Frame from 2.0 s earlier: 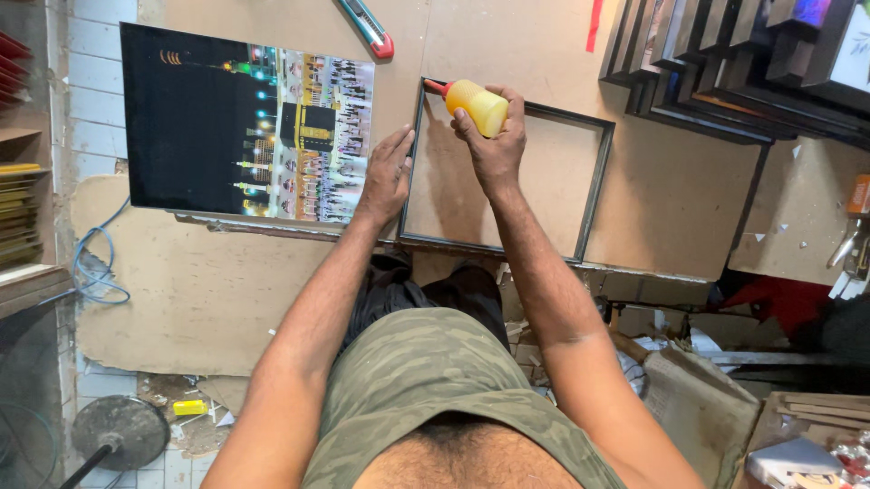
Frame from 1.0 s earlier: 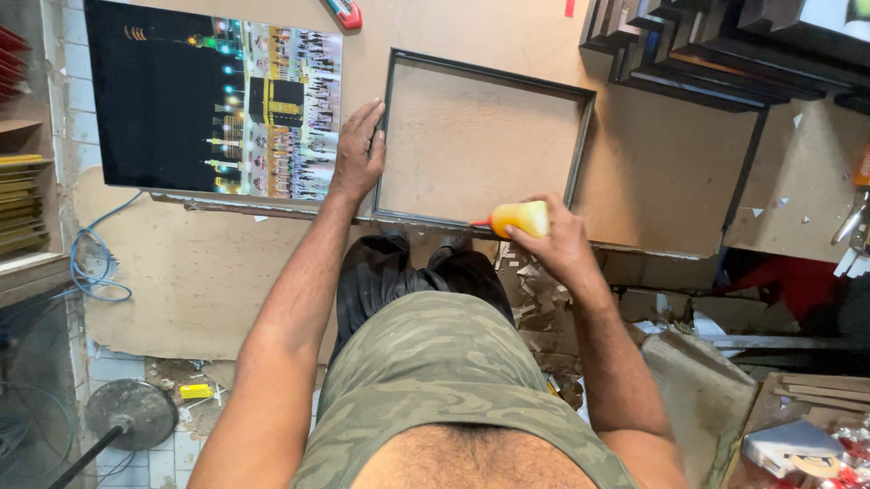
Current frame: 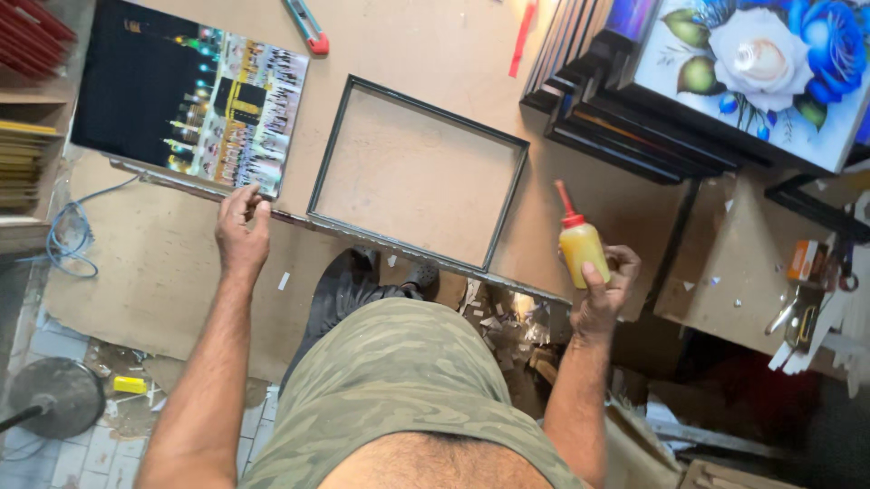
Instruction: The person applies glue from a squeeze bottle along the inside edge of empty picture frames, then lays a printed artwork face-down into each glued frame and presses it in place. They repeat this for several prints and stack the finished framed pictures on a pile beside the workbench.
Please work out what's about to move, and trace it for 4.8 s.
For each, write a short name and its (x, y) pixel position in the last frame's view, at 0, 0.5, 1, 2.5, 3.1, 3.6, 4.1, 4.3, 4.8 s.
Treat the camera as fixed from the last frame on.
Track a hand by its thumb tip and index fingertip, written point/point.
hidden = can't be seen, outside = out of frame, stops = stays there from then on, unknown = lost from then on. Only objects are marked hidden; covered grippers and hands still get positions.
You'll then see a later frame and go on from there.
yellow glue bottle with red nozzle: (582, 249) (592, 230) (581, 239) stops
Kaaba night scene print: (190, 101) (190, 101) (210, 99) (219, 110) (200, 95) (232, 64) (258, 48) (267, 48) (319, 95)
colorful calligraphy print: hidden hidden hidden hidden hidden (338, 100) (356, 86) (359, 87) (289, 111)
left hand: (264, 203)/(256, 182) (118, 165)/(105, 149) (94, 133)/(61, 104) (113, 141)/(76, 121) (40, 106)/(36, 87) (150, 191)/(122, 122) (187, 196)/(175, 165) (197, 200)/(188, 172) (14, 140)/(29, 92)
right hand: (590, 261)/(617, 246) (568, 228)/(617, 216) (348, 192)/(363, 184) (254, 175)/(283, 181) (269, 188)/(282, 174) (164, 181)/(144, 159) (197, 200)/(184, 188) (214, 203)/(205, 196) (274, 214)/(296, 204)

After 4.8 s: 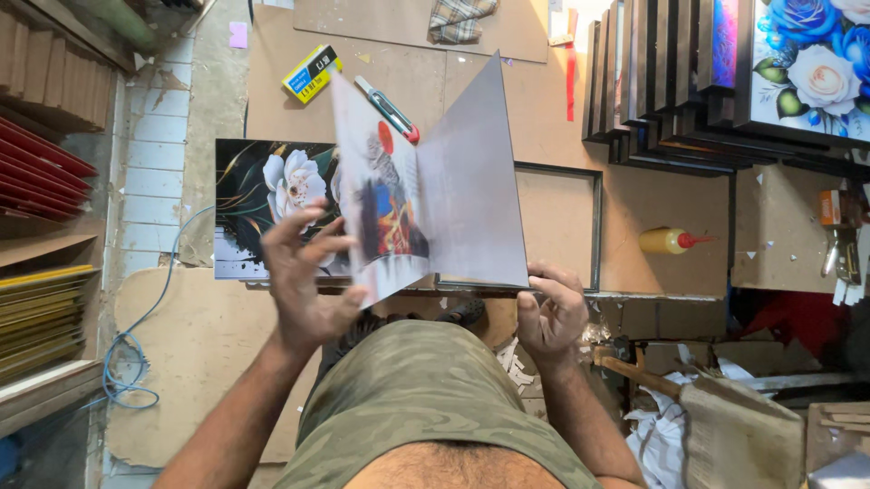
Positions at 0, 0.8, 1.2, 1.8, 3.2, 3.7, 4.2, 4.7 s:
black picture frame: (530, 227) (530, 227) (530, 227) (530, 227) (524, 236) (533, 238) (526, 238) (615, 175)
Kaaba night scene print: (476, 183) (377, 197) (412, 183) (526, 230) (526, 235) (535, 237) (527, 237) (617, 175)
colorful calligraphy print: (381, 197) (295, 221) stops
left hand: (357, 292)/(343, 249) (367, 231)/(342, 178) (380, 275)/(359, 227) (457, 248)/(448, 223) (453, 278)/(438, 273) (494, 216)/(465, 180) (465, 302)/(435, 280) (493, 268)/(482, 234)
right hand: (519, 293)/(541, 280) (494, 298)/(504, 289) (582, 269)/(577, 248) (604, 271)/(608, 251) (600, 282)/(612, 264) (588, 213)/(604, 187) (599, 289)/(616, 275) (776, 292)/(768, 266)

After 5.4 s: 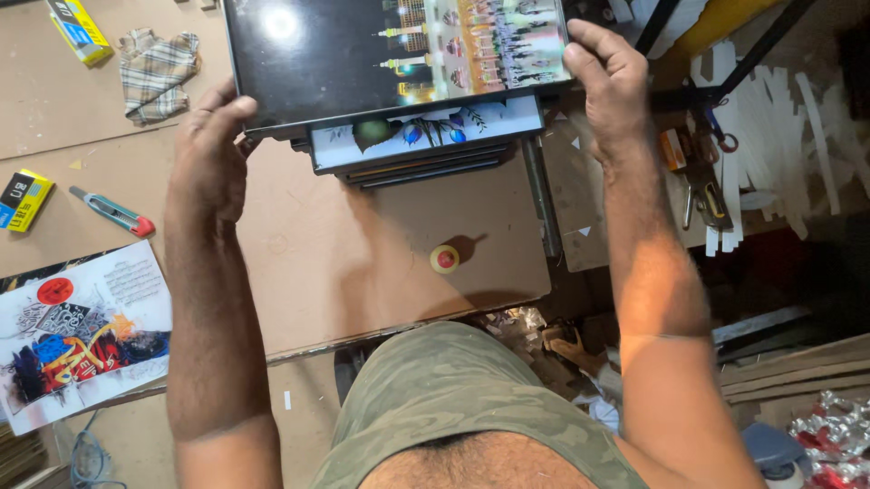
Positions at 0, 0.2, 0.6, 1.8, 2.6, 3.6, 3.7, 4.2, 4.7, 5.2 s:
yellow glue bottle with red nozzle: (444, 258) (444, 258) (444, 258) (444, 258) (444, 258) (269, 254) (249, 250) (211, 255) (393, 217) (388, 291)
black picture frame: hidden hidden hidden (707, 91) (301, 294) (298, 286) (300, 284) (298, 283) (305, 285) (309, 296)
left hand: (246, 105)/(255, 74) (192, 45)/(276, 52) (183, 86)/(249, 69) (167, 263)/(172, 224) (212, 320)/(208, 305) (202, 301)/(179, 280) (204, 302)/(182, 281) (200, 303)/(182, 279) (203, 299)/(189, 276) (213, 300)/(200, 276)
right hand: (571, 51)/(570, 24) (606, 25)/(554, 14) (662, 4)/(602, 2) (552, 186)/(559, 157) (343, 350)/(356, 324) (223, 275)/(246, 245) (204, 273)/(224, 242) (164, 273)/(174, 246) (354, 224)/(369, 208) (351, 298)/(361, 278)

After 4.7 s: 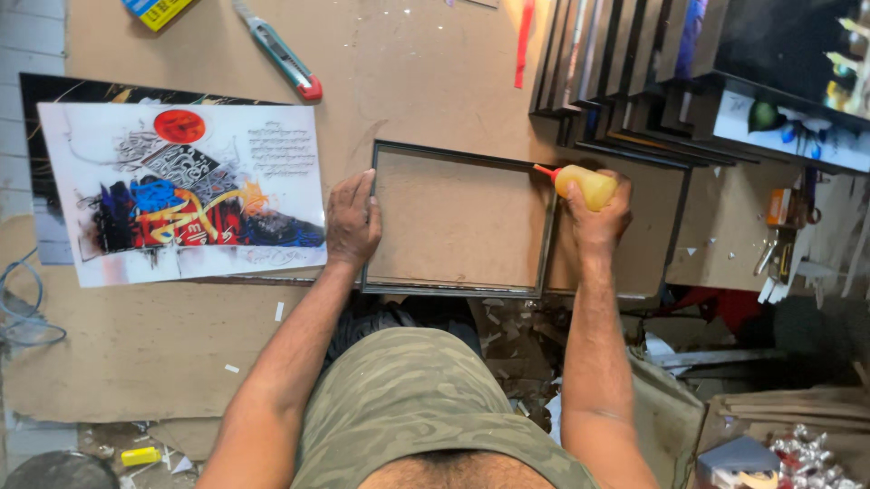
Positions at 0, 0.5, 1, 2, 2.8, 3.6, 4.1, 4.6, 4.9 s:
yellow glue bottle with red nozzle: (583, 185) (564, 257) (554, 291) (422, 165) (417, 281) (604, 291) (612, 231) stops
colorful calligraphy print: (190, 193) (190, 193) (190, 193) (190, 193) (190, 193) (190, 193) (190, 193) (200, 179) (211, 181)
left hand: (371, 201)/(369, 171) (377, 204)/(374, 174) (377, 202)/(371, 173) (366, 191)/(367, 163) (369, 192)/(369, 166) (374, 195)/(367, 178) (300, 295)/(293, 281) (68, 277)/(22, 263) (82, 264)/(52, 244)
right hand: (570, 182)/(599, 173) (559, 257)/(589, 244) (545, 293)/(575, 282) (402, 178)/(427, 152) (410, 301)/(420, 269) (624, 313)/(636, 299) (607, 249)/(657, 226) (456, 271)/(460, 256) (292, 261)/(312, 244)

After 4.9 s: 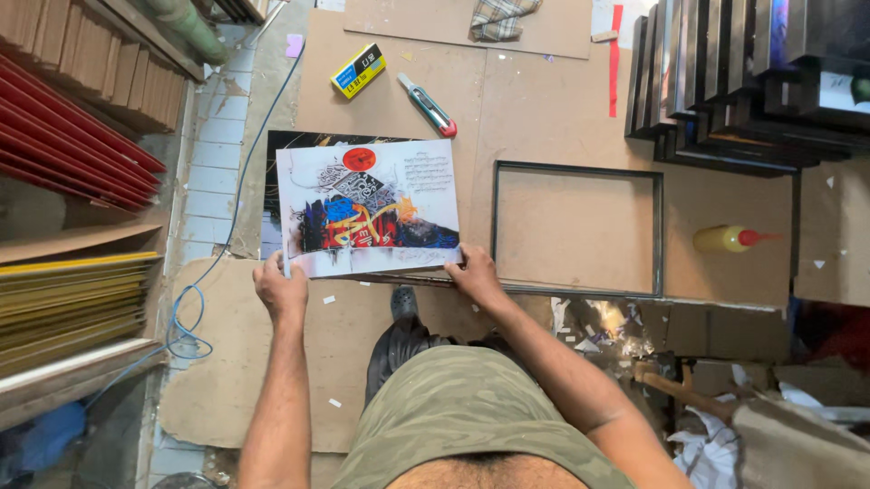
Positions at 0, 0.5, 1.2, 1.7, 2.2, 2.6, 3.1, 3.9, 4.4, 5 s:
black picture frame: (578, 230) (578, 230) (578, 230) (582, 231) (557, 237) (562, 225) (562, 238) outside outside outside
colorful calligraphy print: (368, 208) (434, 212) (568, 232) (571, 231) (549, 237) (556, 225) (559, 237) outside outside outside
left hand: (294, 259)/(277, 244) (342, 272)/(338, 241) (507, 286)/(503, 251) (511, 277)/(492, 249) (497, 303)/(486, 293) (500, 284)/(482, 263) (489, 287)/(483, 270) outside/(845, 48) (842, 100)/(813, 51) (614, 228)/(585, 215)
right hand: (439, 258)/(453, 246) (534, 273)/(540, 252) (667, 287)/(679, 265) (673, 287)/(690, 265) (663, 266)/(673, 246) (610, 304)/(617, 294) (622, 335)/(619, 317) outside outside outside

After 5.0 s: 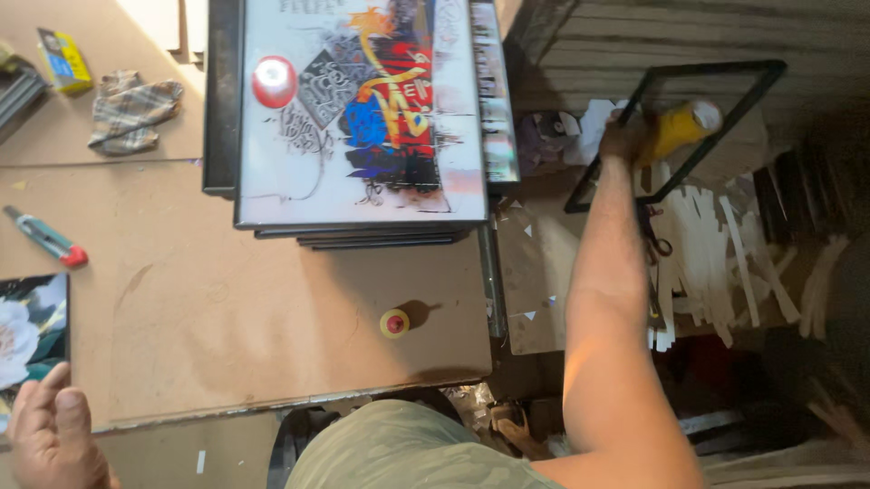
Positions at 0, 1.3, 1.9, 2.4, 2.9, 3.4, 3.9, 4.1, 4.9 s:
yellow glue bottle with red nozzle: (394, 323) (394, 323) (389, 317) (320, 352) (171, 305) (134, 302) (283, 289) (333, 285) (310, 432)
black picture frame: (676, 139) (175, 365) (229, 340) (198, 343) (138, 346) (121, 344) (182, 343) (207, 346) (215, 351)
left hand: (74, 397)/(70, 378) (93, 409)/(104, 393) (132, 380)/(111, 359) (127, 340)/(109, 317) (113, 340)/(96, 313) (109, 340)/(95, 311) (119, 338)/(105, 311) (124, 337)/(112, 310) (130, 338)/(117, 309)
right hand: (610, 97)/(629, 87) (273, 434)/(266, 418) (348, 316)/(380, 293) (279, 367)/(316, 339) (123, 320)/(151, 291) (84, 313)/(102, 287) (243, 292)/(268, 278) (299, 288)/(317, 276) (276, 438)/(295, 415)

